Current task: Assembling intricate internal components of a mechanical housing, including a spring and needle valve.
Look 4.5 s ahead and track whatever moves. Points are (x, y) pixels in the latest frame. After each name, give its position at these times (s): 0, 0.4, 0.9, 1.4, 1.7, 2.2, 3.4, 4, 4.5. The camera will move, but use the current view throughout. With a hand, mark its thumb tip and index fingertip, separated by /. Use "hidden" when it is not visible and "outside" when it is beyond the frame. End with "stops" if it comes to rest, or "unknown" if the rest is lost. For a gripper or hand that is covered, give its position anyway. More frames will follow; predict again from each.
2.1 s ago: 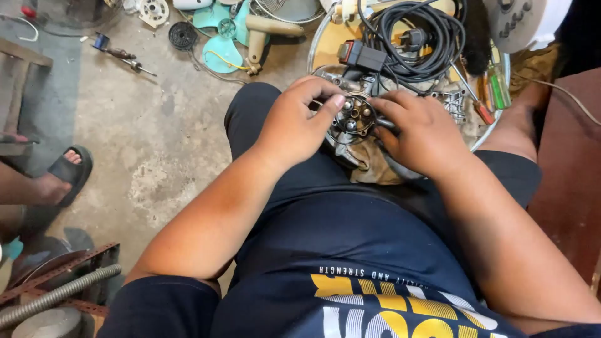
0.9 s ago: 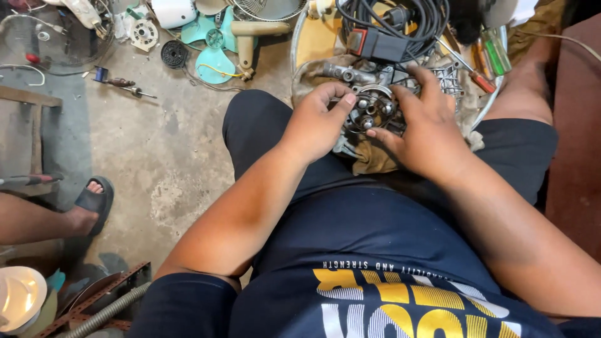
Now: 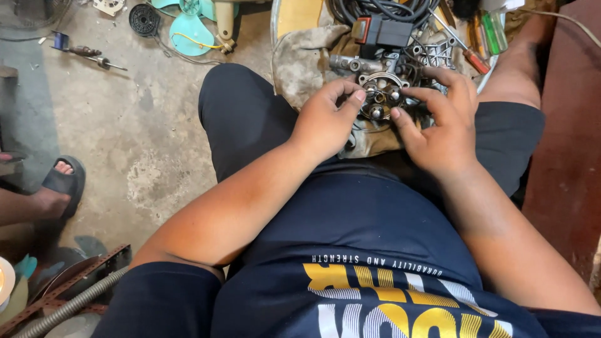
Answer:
thin black rubber O-ring: (381, 101) (410, 105) (410, 132) (400, 146) (399, 149) (404, 153) (402, 161) (399, 142) (397, 143)
left hand: (362, 93)/(365, 94) (387, 106)/(395, 100) (382, 132)/(379, 121) (397, 141)/(391, 126) (398, 144)/(390, 133) (401, 153)/(396, 144) (391, 148)/(387, 137) (388, 137)/(383, 129) (387, 138)/(389, 123)
right hand: (392, 111)/(403, 91) (439, 123)/(439, 113) (448, 139)/(443, 136) (423, 159)/(432, 149) (426, 157)/(435, 149) (436, 151)/(441, 140) (428, 155)/(431, 148) (428, 141)/(423, 123) (410, 148)/(411, 143)

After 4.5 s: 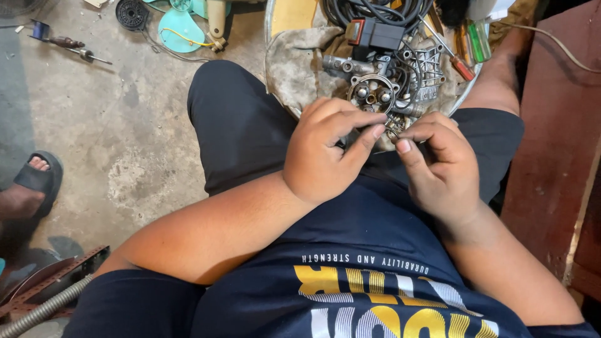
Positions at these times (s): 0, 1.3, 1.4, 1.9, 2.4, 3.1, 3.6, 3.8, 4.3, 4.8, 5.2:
thin black rubber O-ring: (387, 139) (373, 105) (373, 106) (371, 106) (372, 104) (372, 101) stops
left hand: (378, 133)/(381, 118) (346, 111)/(346, 102) (345, 112)/(346, 106) (345, 112)/(344, 106) (346, 106)/(344, 101) (349, 100)/(345, 96) (347, 103)/(343, 96) (347, 102)/(343, 95) (348, 109)/(347, 97) (344, 113)/(342, 94) (349, 117)/(344, 91)
right hand: (399, 145)/(400, 140) (399, 107)/(402, 102) (399, 109)/(403, 103) (396, 106)/(400, 101) (400, 98)/(401, 96) (398, 93)/(398, 93) (402, 86)/(409, 88) (401, 88)/(409, 88) (405, 99)/(406, 94) (399, 110)/(402, 91) (395, 118)/(400, 93)

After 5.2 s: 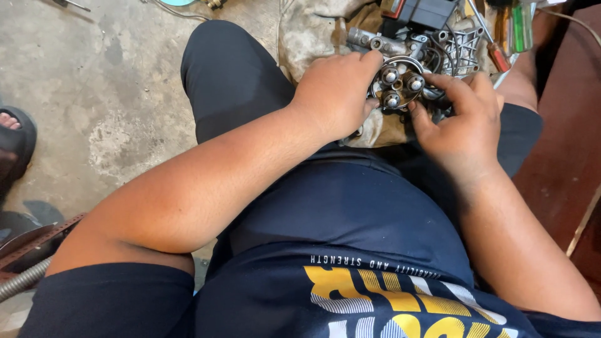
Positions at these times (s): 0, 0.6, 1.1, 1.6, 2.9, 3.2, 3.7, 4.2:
left hand: (367, 101)/(366, 71) (367, 101)/(367, 66) (365, 102)/(367, 65) (362, 103)/(366, 64) (370, 86)/(366, 69) (361, 84)/(358, 86) (369, 80)/(364, 77) (370, 80)/(367, 83)
right hand: (416, 106)/(427, 79) (411, 108)/(428, 78) (405, 109)/(427, 78) (402, 109)/(428, 77) (388, 110)/(428, 73) (390, 110)/(427, 72) (389, 111)/(422, 64) (414, 98)/(442, 63)

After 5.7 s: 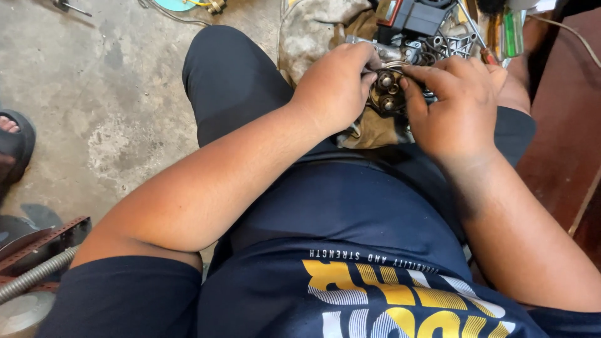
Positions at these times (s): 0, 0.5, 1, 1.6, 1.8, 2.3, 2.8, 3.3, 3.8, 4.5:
left hand: (367, 78)/(370, 68) (365, 79)/(368, 70) (364, 83)/(373, 70) (367, 107)/(377, 69) stops
right hand: (407, 81)/(407, 68) (411, 80)/(410, 61) (414, 87)/(411, 74) (416, 82)/(416, 73) (412, 82)/(412, 75) (411, 83)/(408, 77) (420, 87)/(414, 75) (421, 95)/(418, 77) (422, 97)/(428, 89) (420, 93)/(418, 82)

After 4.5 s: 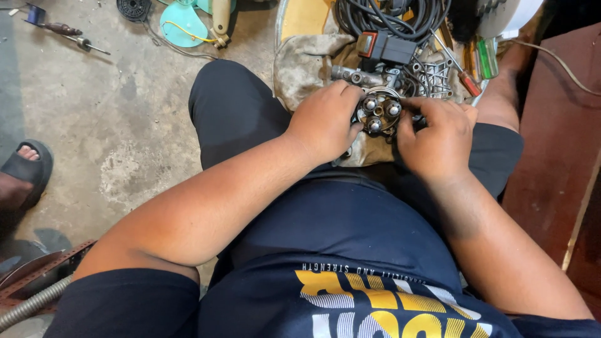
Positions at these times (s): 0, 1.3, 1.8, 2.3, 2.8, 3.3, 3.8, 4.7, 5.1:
left hand: (359, 127)/(357, 95) (361, 98)/(359, 92) (363, 92)/(358, 91) (373, 94)/(363, 89) (359, 90)/(362, 89) (374, 86)/(361, 88) (368, 87)/(361, 88) (357, 95)/(357, 89) (358, 94)/(359, 89)
right hand: (407, 115)/(403, 104) (411, 105)/(408, 97) (407, 98)/(407, 93) (403, 96)/(405, 90) (403, 95)/(406, 90) (399, 94)/(408, 91) (399, 91)/(407, 89) (403, 95)/(409, 93) (404, 97)/(409, 95)

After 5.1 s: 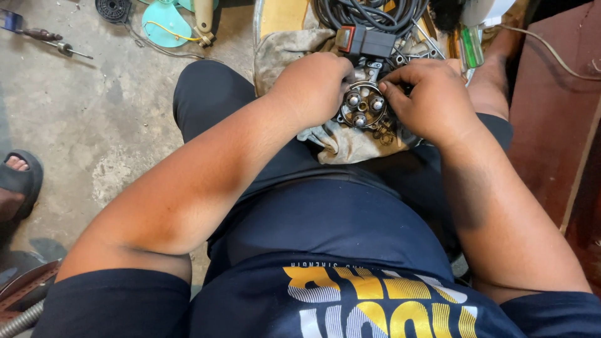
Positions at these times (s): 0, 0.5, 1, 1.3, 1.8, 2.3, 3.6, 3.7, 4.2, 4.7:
metal pump housing with three spring pistons and switch box: (363, 97) (363, 97) (363, 97) (363, 97) (363, 97) (363, 97) (358, 96) (350, 97) (334, 96) (330, 103)
ribbed cast aluminium cover: (411, 58) (411, 58) (411, 58) (411, 58) (411, 58) (411, 58) (411, 58) (411, 58) (426, 86) (433, 89)
left hand: (340, 88)/(340, 82) (337, 93)/(341, 81) (330, 100)/(337, 76) (332, 102)/(329, 94) (334, 108)/(329, 94) (336, 116)/(325, 96) (360, 121)/(343, 63) (351, 112)/(333, 60) (329, 109)/(317, 63) (317, 114)/(318, 78)
right hand: (385, 87)/(391, 86) (390, 93)/(390, 87) (390, 106)/(389, 85) (384, 119)/(391, 87) (377, 125)/(389, 86) (371, 130)/(387, 88) (343, 138)/(368, 76) (357, 146)/(381, 71) (415, 109)/(427, 68) outside

